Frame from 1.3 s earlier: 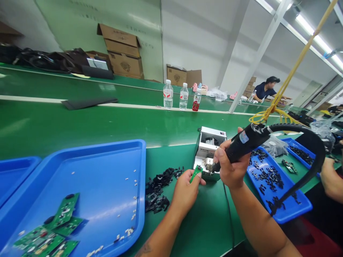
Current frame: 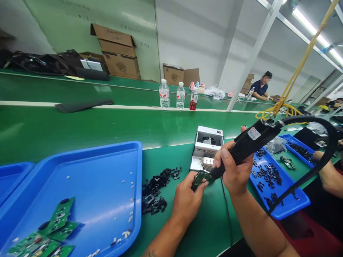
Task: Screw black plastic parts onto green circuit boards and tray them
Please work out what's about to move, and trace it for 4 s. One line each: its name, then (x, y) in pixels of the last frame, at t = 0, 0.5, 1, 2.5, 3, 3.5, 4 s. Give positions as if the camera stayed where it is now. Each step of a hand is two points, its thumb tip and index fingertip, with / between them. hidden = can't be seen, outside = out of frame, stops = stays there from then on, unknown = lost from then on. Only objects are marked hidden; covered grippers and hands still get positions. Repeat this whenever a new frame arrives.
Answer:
black electric screwdriver: (248, 145) (245, 146) (250, 136) (210, 132) (254, 146) (251, 138) (251, 138)
green circuit board: (199, 179) (196, 177) (197, 172) (195, 174) (174, 177) hidden hidden
green circuit board: hidden hidden hidden (115, 171) (115, 171) (123, 166) (131, 154)
left hand: (206, 181)/(205, 180) (204, 179)/(201, 174) (202, 172)/(202, 178) (201, 172)/(202, 180) (178, 175)/(178, 175) (126, 164)/(120, 154) (140, 156)/(140, 151)
right hand: (223, 150)/(243, 130) (221, 153)/(239, 134) (221, 142)/(240, 129) (190, 145)/(202, 134) (235, 152)/(251, 143) (230, 166)/(250, 151) (161, 217)/(160, 204)

